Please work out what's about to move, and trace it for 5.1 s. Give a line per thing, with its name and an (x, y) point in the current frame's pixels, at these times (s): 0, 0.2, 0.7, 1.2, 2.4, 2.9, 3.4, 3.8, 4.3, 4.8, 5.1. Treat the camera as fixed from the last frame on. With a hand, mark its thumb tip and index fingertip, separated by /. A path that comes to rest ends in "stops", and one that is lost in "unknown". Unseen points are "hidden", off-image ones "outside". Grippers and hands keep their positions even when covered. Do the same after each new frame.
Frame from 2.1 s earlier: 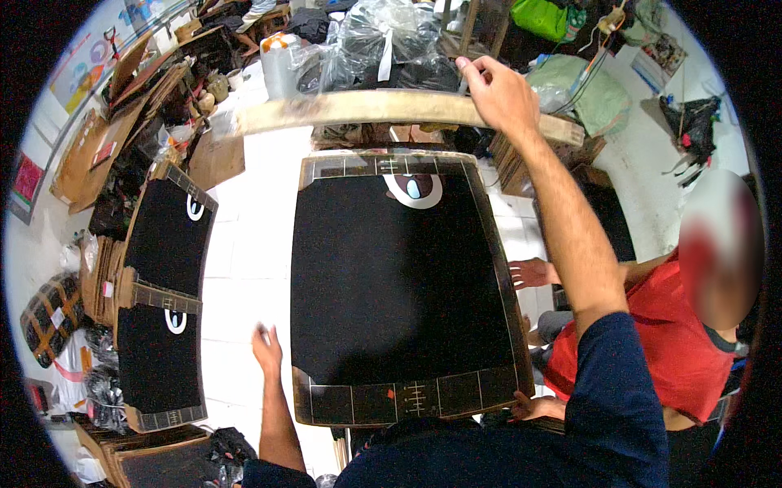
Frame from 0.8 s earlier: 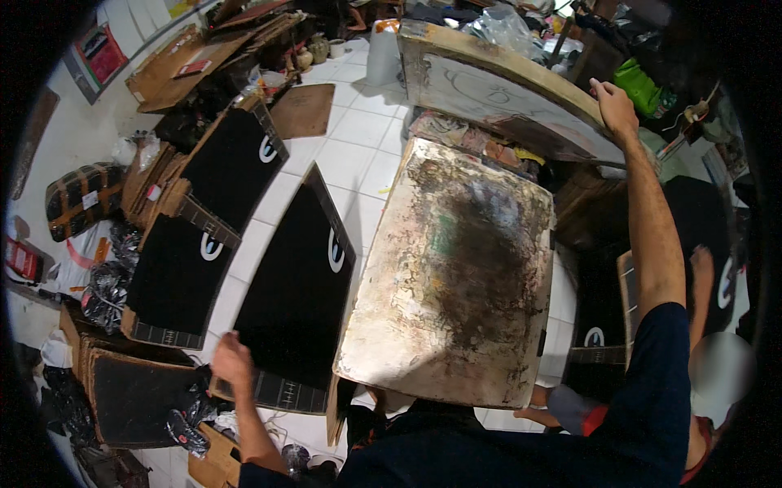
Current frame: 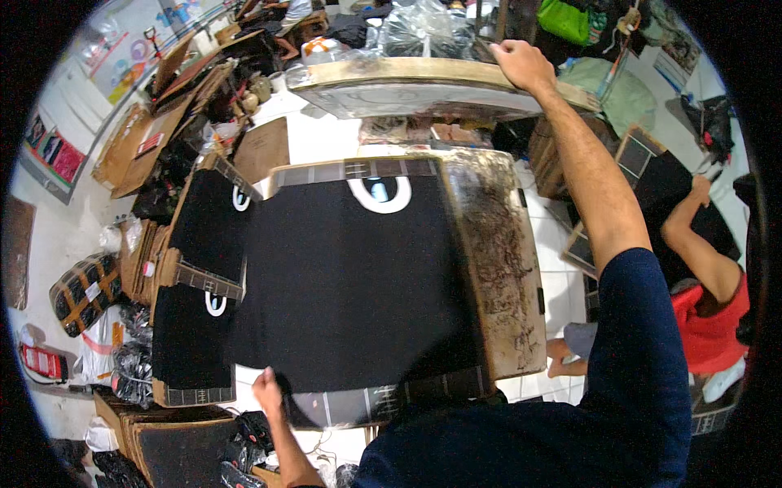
wooden screen printing frame: (428, 90) (432, 89) (429, 79) (432, 79) (428, 224) (430, 223) (430, 222) (430, 222) (426, 225) (432, 217) (432, 216)
wooden squeegee: hidden hidden hidden hidden (451, 156) (465, 187) (460, 172) (461, 181) (458, 164) (469, 194) (467, 181)
board with black printed shirt: (360, 287) (422, 273) (437, 273) (439, 267) (452, 262) stops
left hand: (269, 367)/(268, 375) (334, 344)/(319, 348) (352, 345)/(332, 348) (354, 341)/(327, 341) (397, 308)/(379, 279) (402, 301)/(381, 276) unknown
right hand: (491, 48)/(498, 49) (490, 44)/(498, 46) (491, 30)/(497, 34) (484, 28)/(492, 30) (455, 165)/(453, 150) (469, 199)/(465, 184) (463, 184)/(462, 172) (458, 194)/(461, 176) (459, 174)/(456, 161) (470, 201)/(466, 196) (470, 194)/(465, 181)

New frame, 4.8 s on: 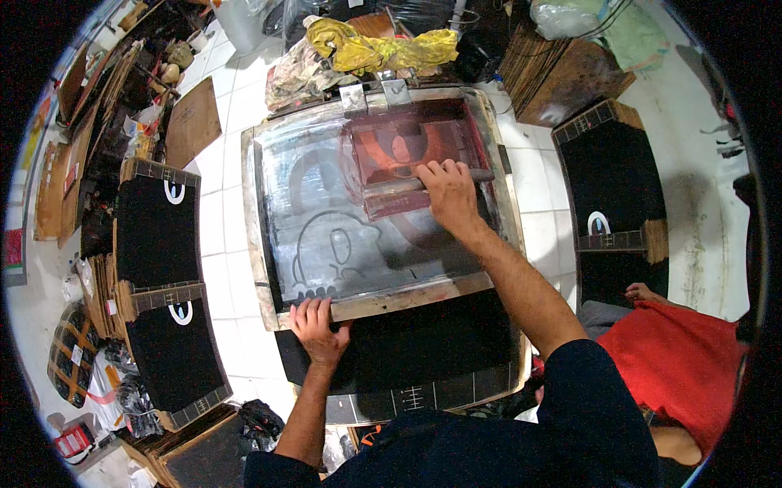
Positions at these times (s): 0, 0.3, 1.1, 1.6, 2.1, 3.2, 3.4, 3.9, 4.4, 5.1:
wooden screen printing frame: (379, 204) (377, 208) (382, 207) (344, 102) (362, 21) (338, 22) (333, 16) (338, 25) (328, 27) (320, 25)
wooden squeegee: (425, 183) (420, 162) (360, 102) stops
board with black printed shirt: hidden hidden hidden hidden (348, 370) (179, 396) (182, 369) (343, 284) (396, 275) (393, 273)
left hand: (345, 319)/(326, 298) (335, 326)/(326, 305) (344, 327)/(327, 309) (260, 320)/(244, 314) (359, 394)/(358, 389) (156, 477)/(163, 479) (158, 474)/(170, 477) (261, 374)/(271, 382) (313, 368)/(302, 379) (310, 366)/(295, 372)
right hand: (429, 181)/(423, 174) (429, 169)/(420, 150) (438, 264)/(445, 239) (490, 11)/(510, 29) outside outside outside outside outside unknown

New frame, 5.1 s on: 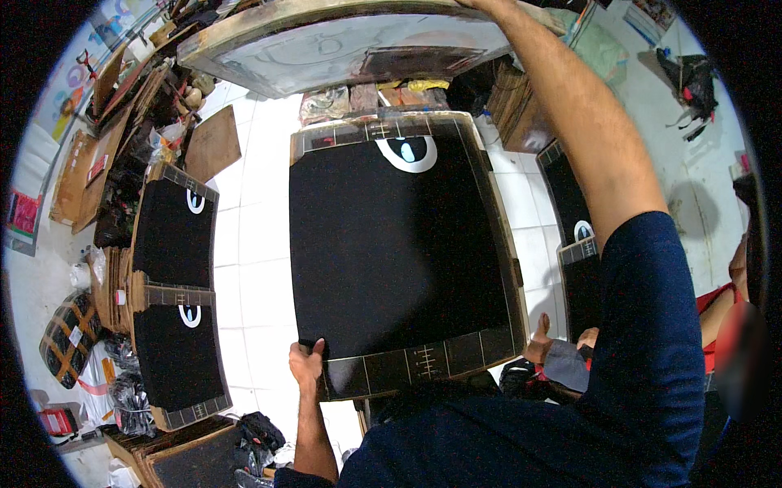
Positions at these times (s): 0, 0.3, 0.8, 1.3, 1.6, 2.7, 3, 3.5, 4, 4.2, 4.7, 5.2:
wooden screen printing frame: (360, 49) (365, 44) (393, 164) (390, 195) (385, 200) (384, 202) (384, 201) (386, 195) (389, 193) (388, 194) (396, 190) (385, 81)
wooden squeegee: (395, 70) (395, 70) (395, 70) (405, 110) (405, 116) (407, 118) (416, 136) (426, 165) (423, 158) (411, 131) (412, 110) hidden
board with black printed shirt: (401, 254) (403, 252) (418, 256) stops
left hand: (322, 342)/(306, 350) (324, 339)/(303, 345) (274, 240)/(295, 229) (367, 293)/(343, 272) (365, 303)/(343, 275) (366, 302)/(345, 274) (365, 301)/(345, 273) (361, 290)/(347, 268) (360, 285)/(349, 266) (359, 286)/(349, 268) (362, 280)/(347, 263) (253, 262)/(220, 252)
right hand: outside outside (450, 177)/(455, 166) (408, 132)/(408, 104) (407, 133)/(405, 119) (409, 136)/(408, 125) (417, 158)/(414, 143) (427, 180)/(422, 173) (425, 169)/(421, 157) (413, 141)/(405, 128) (431, 213)/(433, 194) (432, 26)/(449, 37)

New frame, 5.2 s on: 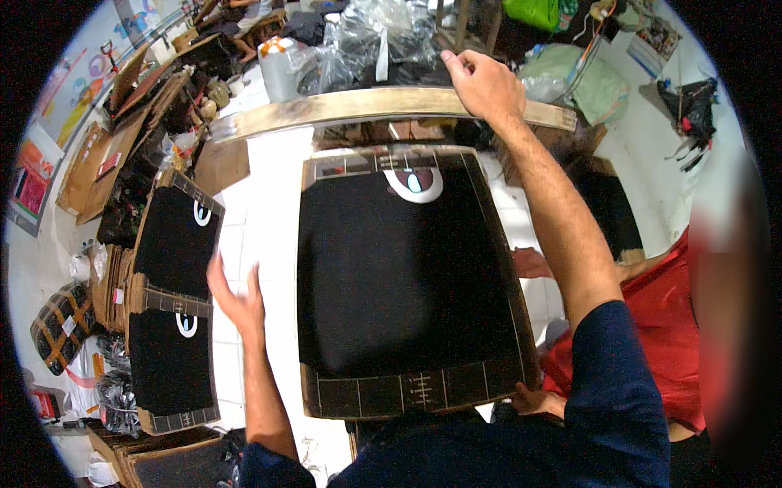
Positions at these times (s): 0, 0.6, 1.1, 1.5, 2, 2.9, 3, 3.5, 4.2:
wooden screen printing frame: (397, 112) (393, 72) (390, 74) (390, 75) (384, 77) (386, 85) (381, 82) (378, 76) (384, 94)
board with black printed shirt: hidden (348, 417) (335, 382) (271, 358) (122, 353) (401, 283) (404, 282) (402, 279) (411, 280)
left hand: (257, 277)/(225, 264) (354, 427)/(350, 425) (349, 428)/(342, 425) (260, 399)/(262, 405) (113, 484)/(124, 485) (320, 364)/(307, 372) (323, 364)/(309, 373) (320, 363)/(300, 368) (312, 313)/(277, 313)
right hand: (445, 61)/(460, 72) (458, 29)/(469, 37) (465, 25)/(476, 38) (458, 25)/(469, 32) (447, 23)/(458, 30) (447, 29)/(455, 28) (444, 25)/(451, 23) (443, 4)/(463, 14) (441, 42)/(446, 48)

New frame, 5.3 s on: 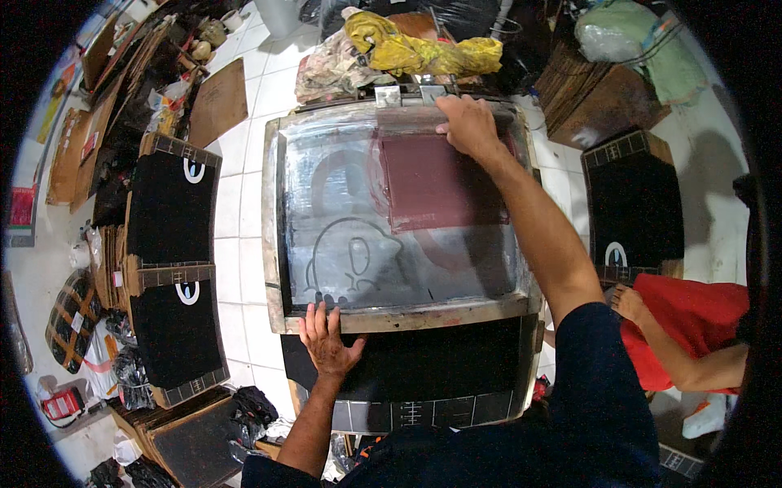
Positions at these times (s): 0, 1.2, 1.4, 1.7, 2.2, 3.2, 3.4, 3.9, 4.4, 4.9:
wooden screen printing frame: (401, 217) (398, 220) (396, 218) (395, 217) (402, 214) (400, 217) (411, 223) (390, 107) (380, 2) outside
wooden squeegee: (433, 118) (441, 158) (439, 139) (443, 126) (456, 214) (441, 116) (439, 49) stops
board with black printed shirt: hidden hidden hidden hidden hidden hidden hidden hidden (348, 357) (344, 379)
left hand: (361, 332)/(335, 308) (362, 334)/(336, 310) (361, 335)/(335, 311) (359, 336)/(334, 310) (360, 326)/(337, 305) (352, 334)/(335, 314) (356, 339)/(332, 314) (265, 336)/(261, 336) (361, 397)/(358, 389) (343, 409)/(345, 408)
right hand: (441, 133)/(442, 111) (445, 159)/(447, 144) (447, 148)/(445, 133) (440, 135)/(439, 118) (463, 211)/(456, 198) (448, 133)/(447, 105) (443, 288)/(454, 260) (526, 25)/(548, 41) outside unknown

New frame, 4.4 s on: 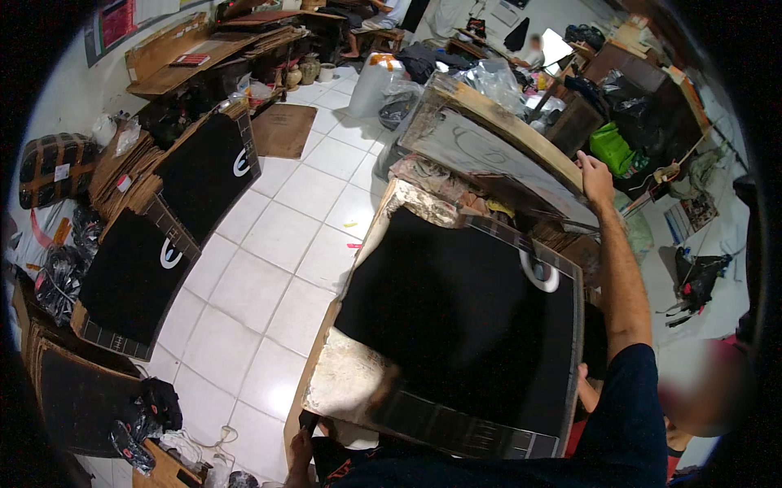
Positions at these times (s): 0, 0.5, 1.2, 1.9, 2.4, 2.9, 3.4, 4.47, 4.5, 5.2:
wooden screen printing frame: (501, 152) (503, 150) (502, 153) (505, 162) (510, 158) (508, 152) (502, 220) (426, 280) stops
wooden squeegee: (511, 186) (511, 186) (511, 186) (511, 186) (511, 186) (511, 186) (511, 186) (460, 264) (461, 268) (461, 229)
board with black printed shirt: (308, 390) (297, 409) (143, 250) (403, 325) (419, 329) (418, 324) (470, 323) stops
left hand: (310, 432)/(305, 426) (286, 438)/(287, 439) unknown
right hand: (579, 151)/(578, 164) (580, 150)/(580, 165) (570, 140)/(571, 143) (571, 151)/(573, 157) (576, 137)/(576, 153) (577, 130)/(578, 140) (540, 217)/(541, 220) (472, 258)/(478, 247) (470, 264)/(476, 252) (470, 233)/(476, 223)

